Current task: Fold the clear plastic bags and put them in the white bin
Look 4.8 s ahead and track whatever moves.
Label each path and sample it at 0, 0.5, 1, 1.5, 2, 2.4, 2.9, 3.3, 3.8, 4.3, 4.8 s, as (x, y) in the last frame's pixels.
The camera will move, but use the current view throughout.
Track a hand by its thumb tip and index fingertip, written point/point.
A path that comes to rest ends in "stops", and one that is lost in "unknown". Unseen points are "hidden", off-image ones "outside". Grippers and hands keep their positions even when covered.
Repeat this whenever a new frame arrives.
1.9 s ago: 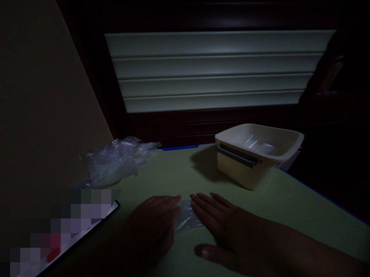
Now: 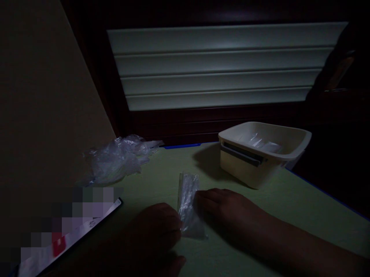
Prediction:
left hand: (183, 252)/(183, 248) (166, 228)/(188, 219) (174, 220)/(187, 216) (178, 213)/(185, 217) (180, 225)/(185, 221) (178, 216)/(182, 220) (178, 209)/(175, 222) (176, 208)/(170, 221) (177, 211)/(179, 216) (177, 209)/(182, 212) (175, 211)/(184, 209)
right hand: (208, 211)/(196, 210) (208, 217)/(195, 225) (209, 209)/(197, 216) (208, 221)/(194, 214) (209, 217)/(194, 217) (203, 215)/(197, 221) (198, 220)/(190, 187) (197, 213)/(190, 190) (195, 213)/(192, 214) (200, 208)/(198, 214) (200, 215)/(193, 217)

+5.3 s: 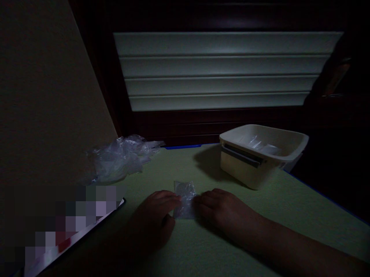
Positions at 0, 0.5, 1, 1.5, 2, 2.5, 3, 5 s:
clear plastic bag: (185, 200) (187, 195) (188, 200) (187, 206) (183, 209) (179, 214) (179, 215) (186, 201)
left hand: (166, 216)/(186, 204) (173, 208)/(182, 200) (174, 203)/(177, 207) (175, 201)/(173, 210) (175, 199)/(173, 204) (173, 199)/(174, 202) (172, 203)/(167, 209) (180, 202)/(177, 207)
right hand: (202, 214)/(195, 213) (203, 205)/(196, 207) (198, 210)/(195, 211) (199, 211)/(193, 203) (196, 214)/(192, 215) (197, 215)/(195, 220) (197, 216)/(194, 219) unknown

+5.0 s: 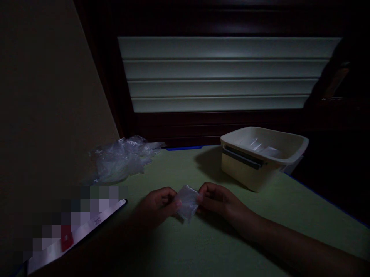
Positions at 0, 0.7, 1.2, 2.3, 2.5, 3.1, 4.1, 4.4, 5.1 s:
clear plastic bag: (187, 202) (186, 207) (187, 210) (188, 210) (190, 212) (214, 172) (265, 149) hidden hidden
left hand: (182, 203)/(178, 208) (183, 210)/(177, 212) (181, 202)/(178, 203) (183, 207)/(180, 214) (182, 205)/(180, 215) (181, 215)/(187, 223) (180, 219)/(191, 224) (179, 218)/(190, 223) (183, 223)/(187, 226)

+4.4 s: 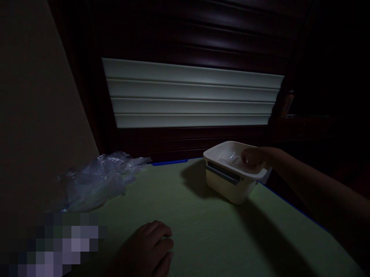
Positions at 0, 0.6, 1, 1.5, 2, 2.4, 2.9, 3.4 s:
clear plastic bag: hidden hidden hidden hidden hidden (77, 199) (118, 216) (164, 245)
left hand: (164, 248)/(176, 252) (169, 253)/(174, 255) (157, 237)/(159, 241) (136, 213)/(136, 219) (106, 204)/(104, 199) (101, 192)/(103, 195) (117, 187)/(120, 199) (159, 210)/(154, 218)
right hand: (237, 150)/(236, 148) (227, 131)/(227, 132) (166, 201)/(159, 196) (166, 209)/(163, 209) (167, 210)/(161, 209) (167, 210)/(162, 209) (165, 204)/(163, 205) (178, 207)/(176, 215)

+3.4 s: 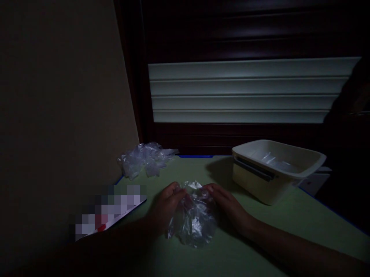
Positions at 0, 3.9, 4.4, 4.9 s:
clear plastic bag: (193, 215) (211, 200) (210, 217) (210, 220)
left hand: (188, 189)/(184, 195) (185, 187)/(191, 188) (190, 189)/(183, 186) (184, 193)/(180, 178)
right hand: (207, 188)/(203, 196) (229, 178)/(226, 178) (222, 187)/(220, 185) (224, 186)/(227, 174)

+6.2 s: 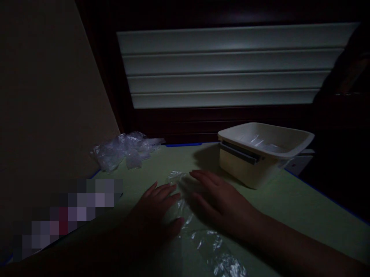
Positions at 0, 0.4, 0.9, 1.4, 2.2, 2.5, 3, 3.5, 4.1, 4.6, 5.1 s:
clear plastic bag: (193, 218) (193, 218) (193, 217) (188, 212) (189, 214) (190, 214) (188, 209) (189, 209) stops
right hand: (196, 196)/(189, 176) (194, 207)/(189, 186) (200, 192)/(198, 180) (196, 201)/(192, 184) (193, 209)/(191, 185) (197, 200)/(202, 179) (201, 182)/(201, 162) (195, 233)/(197, 194) (196, 206)/(191, 183) (203, 209)/(200, 190) (203, 219)/(194, 193)

